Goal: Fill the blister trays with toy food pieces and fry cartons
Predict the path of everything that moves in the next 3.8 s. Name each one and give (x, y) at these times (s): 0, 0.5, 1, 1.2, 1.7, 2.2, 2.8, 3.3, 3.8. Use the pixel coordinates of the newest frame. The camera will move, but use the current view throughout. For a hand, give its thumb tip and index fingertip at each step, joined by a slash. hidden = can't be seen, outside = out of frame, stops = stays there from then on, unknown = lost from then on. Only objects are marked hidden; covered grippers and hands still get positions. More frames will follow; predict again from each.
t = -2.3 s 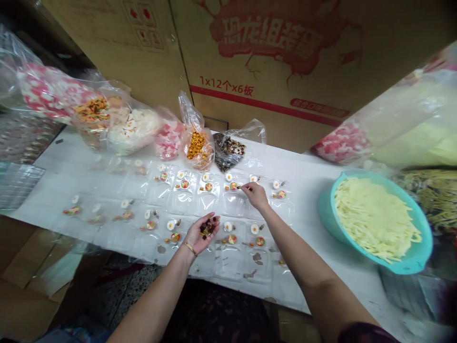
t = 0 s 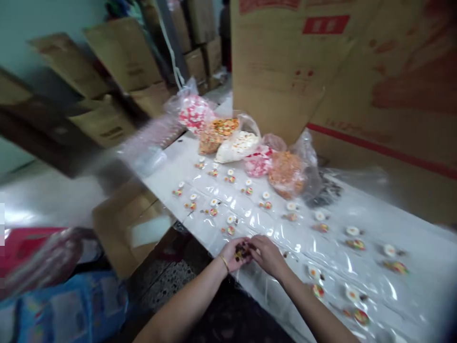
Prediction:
handful of small brown toy pieces: (242, 252) (218, 228) (221, 223) (222, 224) (228, 220) (211, 236) (180, 222) (177, 210) (178, 212)
left hand: (246, 239)/(248, 239) (224, 221)/(227, 221) (226, 216)/(229, 215) (227, 216)/(230, 215) (235, 211)/(239, 210) (222, 229)/(221, 230) (184, 215)/(187, 215) (180, 204)/(185, 202) (181, 205)/(185, 204)
right hand: (252, 249)/(245, 244) (226, 230)/(222, 226) (276, 207)/(275, 206) (277, 195)/(275, 194) (272, 204)/(270, 200) (230, 228)/(229, 230) (206, 196)/(203, 198) (201, 195)/(200, 196) (185, 206)/(181, 206)

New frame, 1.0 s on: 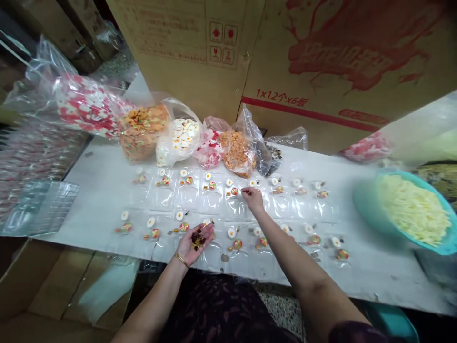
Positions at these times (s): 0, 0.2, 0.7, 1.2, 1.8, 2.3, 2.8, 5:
handful of small brown toy pieces: (198, 239) (200, 240) (204, 234) (194, 260) (148, 269) (136, 258) (137, 259) (145, 238)
left hand: (200, 229)/(203, 226) (201, 229)/(204, 225) (208, 220)/(210, 215) (202, 245)/(201, 246) (149, 257)/(152, 254) (135, 249)/(142, 241) (137, 248)/(142, 243) (144, 230)/(149, 222)
right hand: (242, 192)/(240, 191) (238, 180)/(235, 179) (238, 191)/(234, 187) (210, 240)/(210, 241) (166, 217)/(164, 221) (160, 221)/(159, 222) (144, 245)/(138, 249) unknown

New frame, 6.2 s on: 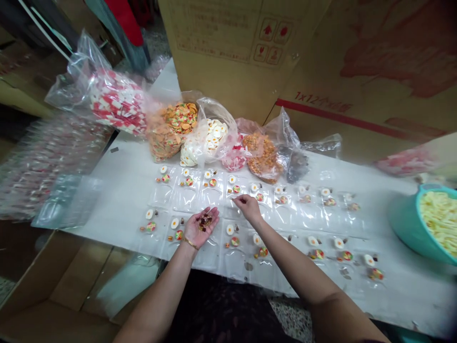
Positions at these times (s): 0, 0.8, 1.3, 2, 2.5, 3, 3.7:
handful of small brown toy pieces: (204, 222) (198, 222) (176, 227) (146, 239) (142, 233) (121, 262) (119, 262)
left hand: (204, 214)/(209, 208) (196, 213)/(202, 207) (173, 220)/(178, 212) (145, 230)/(151, 221) (141, 225)/(144, 217) (121, 253)/(124, 242) (119, 253)/(121, 242)
right hand: (234, 198)/(235, 202) (233, 188)/(231, 185) (193, 207)/(193, 210) (185, 183)/(183, 182) (163, 203)/(162, 203) (171, 169)/(172, 171) (174, 175)/(173, 173)

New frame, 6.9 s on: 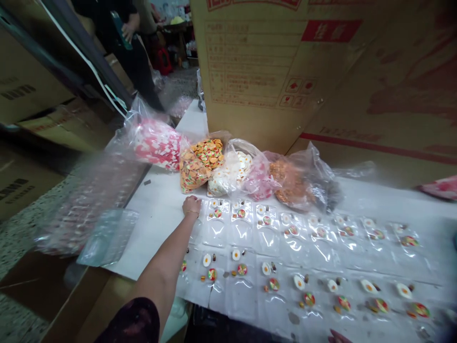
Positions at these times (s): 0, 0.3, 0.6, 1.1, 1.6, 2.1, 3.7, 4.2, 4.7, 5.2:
left hand: (198, 200)/(197, 199) (198, 202)/(199, 201) (198, 214)/(202, 218) (220, 257)/(217, 238) (188, 282)/(187, 275) (241, 261)/(236, 256) unknown

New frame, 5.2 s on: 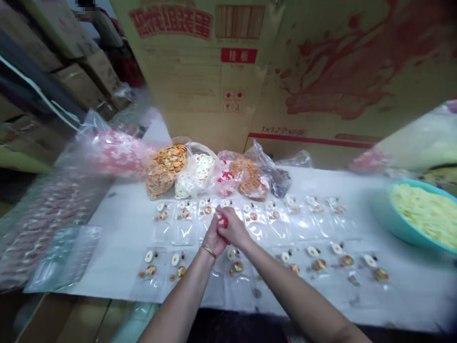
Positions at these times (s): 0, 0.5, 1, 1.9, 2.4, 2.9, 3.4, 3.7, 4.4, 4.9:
handful of red-and-white fry cartons: (222, 221) (246, 249) (315, 264) (369, 265) (365, 269) (349, 277) (353, 281) (345, 282) (327, 287) (331, 291)
red-and-white toy fry carton: hidden hidden (367, 265) (377, 255) stops
red-and-white toy fry carton: hidden hidden hidden hidden hidden (369, 252) (356, 249) (349, 248) stops
left hand: (218, 213)/(225, 209) (241, 238)/(247, 232) (307, 253)/(311, 247) (366, 255)/(359, 246) (360, 258)/(355, 250) (344, 266)/(341, 259) (349, 270)/(341, 256) (342, 271)/(336, 259) (324, 277)/(315, 263) (329, 280)/(318, 263)
right hand: (220, 224)/(217, 205) (264, 258)/(252, 240) (377, 272)/(366, 268) (389, 259)/(388, 262) (382, 276)/(370, 264) (377, 256)/(367, 254) (363, 258)/(352, 253) (350, 271)/(342, 266) (337, 260)/(324, 256) (333, 273)/(326, 272)

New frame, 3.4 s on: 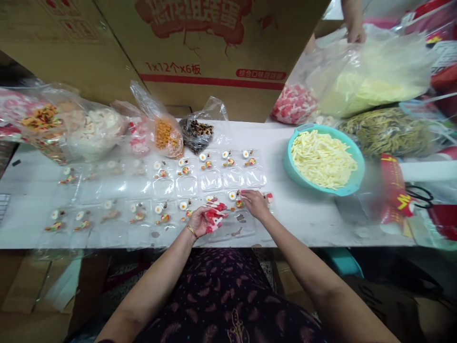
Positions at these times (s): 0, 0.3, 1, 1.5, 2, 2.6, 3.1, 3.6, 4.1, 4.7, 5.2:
handful of red-and-white fry cartons: (214, 216) (211, 218) (196, 223) (198, 225) (166, 239) (161, 232) (145, 243) (145, 238) (157, 234) (197, 220) (204, 212)
left hand: (209, 208)/(217, 199) (208, 210)/(216, 202) (191, 216)/(198, 207) (193, 218)/(200, 207) (163, 228)/(168, 227) (157, 220)/(165, 218) (141, 231)/(148, 226) (140, 227)/(148, 221) (160, 219)/(165, 217) (197, 207)/(202, 203) (200, 203)/(205, 197)
right hand: (241, 199)/(237, 196) (216, 209)/(214, 207) (223, 203)/(216, 201) (206, 212)/(202, 213) (195, 200)/(190, 202) (164, 220)/(161, 218) (171, 206)/(169, 204) (170, 209)/(169, 205) (159, 224)/(157, 219) (259, 161)/(252, 161) (259, 158)/(254, 155)

